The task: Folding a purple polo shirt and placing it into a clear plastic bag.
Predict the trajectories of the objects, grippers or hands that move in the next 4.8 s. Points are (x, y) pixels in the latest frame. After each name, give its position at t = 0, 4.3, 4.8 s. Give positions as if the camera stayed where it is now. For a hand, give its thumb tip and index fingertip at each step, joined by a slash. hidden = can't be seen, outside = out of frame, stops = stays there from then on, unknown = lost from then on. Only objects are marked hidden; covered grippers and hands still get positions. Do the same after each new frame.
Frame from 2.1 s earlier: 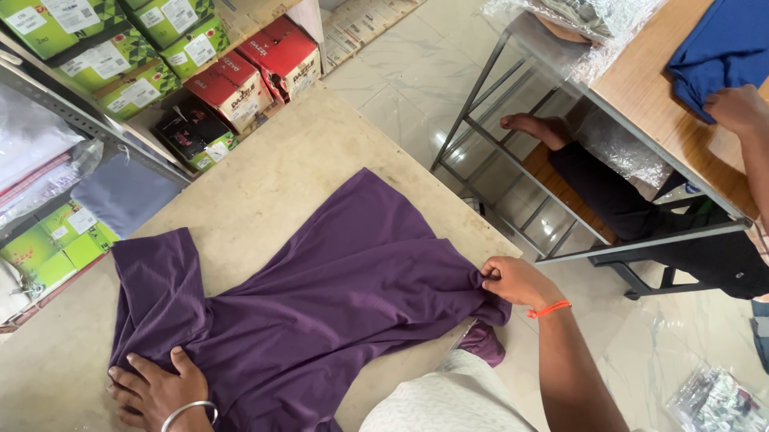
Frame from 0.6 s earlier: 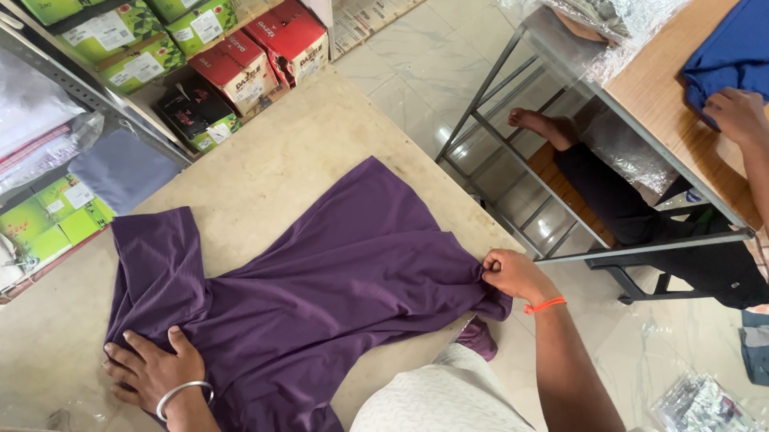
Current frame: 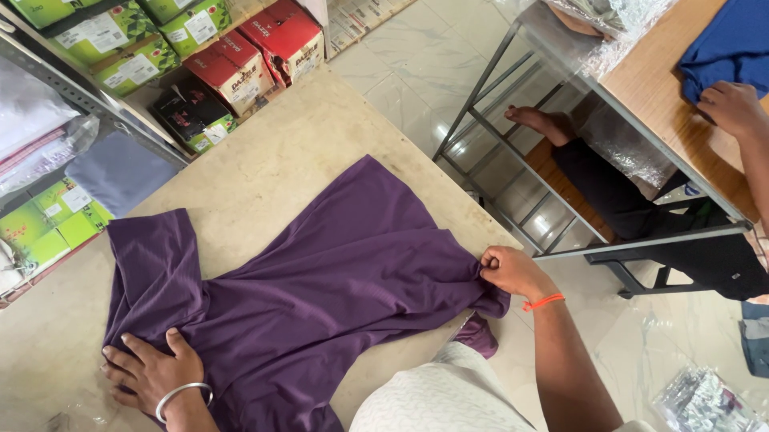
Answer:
purple polo shirt: (308, 298) (286, 271) (305, 294)
right hand: (484, 274)/(487, 267) (458, 248)/(460, 223) (488, 273)/(478, 249)

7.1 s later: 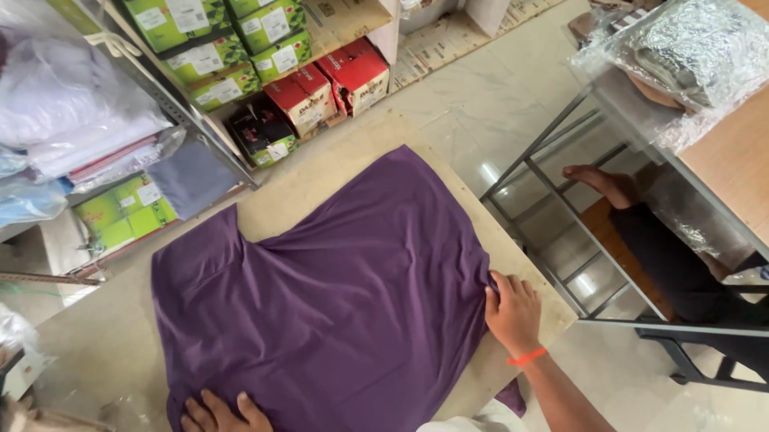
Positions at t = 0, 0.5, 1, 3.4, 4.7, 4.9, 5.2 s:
purple polo shirt: (329, 306) (339, 305) (341, 321) (340, 303) (337, 313) (336, 313) (318, 300)
right hand: (487, 291)/(491, 273) (504, 298)/(517, 269) (493, 316)/(510, 286) (538, 316)/(523, 301) (530, 339)/(529, 328) (525, 316)/(526, 312) (489, 260)/(494, 258)

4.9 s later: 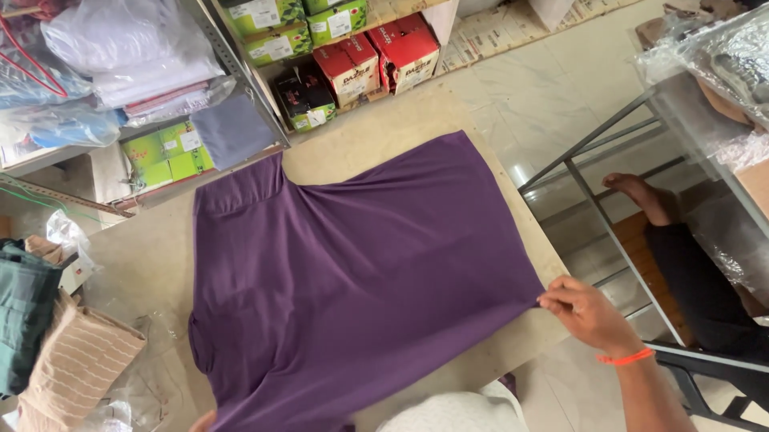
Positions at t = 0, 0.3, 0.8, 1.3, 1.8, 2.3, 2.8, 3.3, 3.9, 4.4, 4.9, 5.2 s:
purple polo shirt: (354, 276) (340, 261) (328, 251) (330, 250) (342, 258) (350, 276) (354, 277) (351, 268) (358, 270) (355, 273) (349, 277) (347, 274)
right hand: (543, 306)/(544, 303) (517, 245)/(522, 244) (482, 213)/(489, 203) (468, 238)/(475, 208) (482, 259)/(490, 229) (489, 274)/(498, 244) (469, 264)/(476, 236) (469, 262)/(476, 237) stops

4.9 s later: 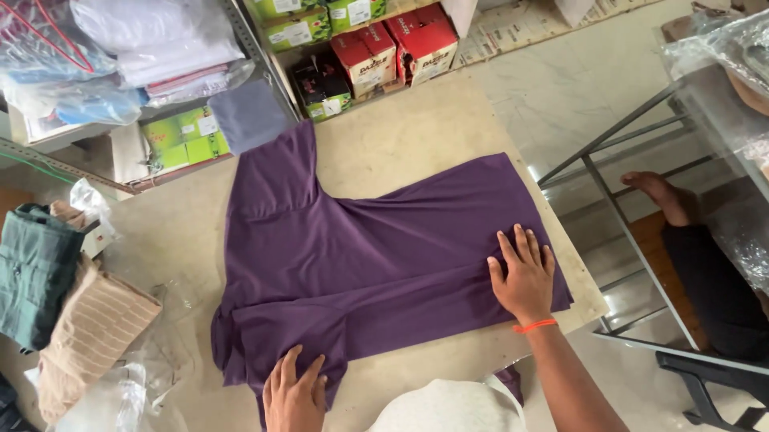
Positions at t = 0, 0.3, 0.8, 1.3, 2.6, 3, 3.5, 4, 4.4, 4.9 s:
purple polo shirt: (367, 262) (365, 258) (366, 261) (373, 253) (372, 254) (371, 256) (366, 256) (366, 254) (372, 254) (388, 265)
left hand: (323, 380)/(318, 353) (302, 353)/(303, 342) (308, 321)/(310, 310) (332, 327)/(333, 317) (335, 272)/(332, 271) (338, 266)/(333, 270) (335, 265)/(328, 269) (347, 300)/(304, 280) (342, 306)/(303, 285) (352, 298)/(321, 266)
right hand: (492, 258)/(500, 233) (493, 257)/(501, 233) (492, 257)/(501, 233) (388, 347)/(382, 307) (384, 337)/(369, 313) (396, 319)/(387, 290) (419, 294)/(418, 266) (459, 260)/(468, 230) (473, 271)/(482, 241) (490, 309)/(508, 281)

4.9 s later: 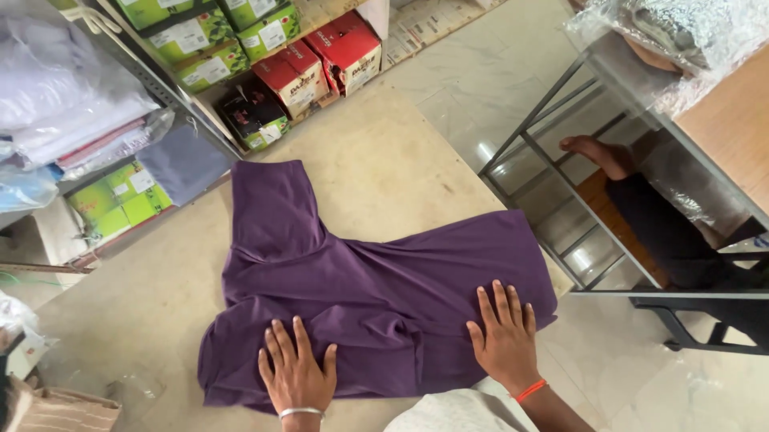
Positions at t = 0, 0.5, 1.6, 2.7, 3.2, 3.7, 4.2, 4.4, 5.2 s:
purple polo shirt: (361, 302) (365, 301) (389, 268) (414, 241) (415, 240) (409, 238) (404, 243) (401, 255) (398, 278)
left hand: (331, 345)/(292, 320) (328, 343)/(289, 317) (338, 303)/(294, 284) (342, 235)/(295, 211) (399, 344)/(397, 344) (420, 349)/(431, 351) (401, 340)/(409, 336) (373, 357)/(380, 351) (371, 404)/(364, 389)
right hand: (471, 322)/(482, 290) (470, 298)/(483, 267) (403, 244)/(400, 216) (474, 359)/(471, 346) (463, 379)/(460, 374) (445, 355)/(446, 343) (530, 262)/(536, 262) (529, 303)/(536, 302) (417, 228)/(426, 192)

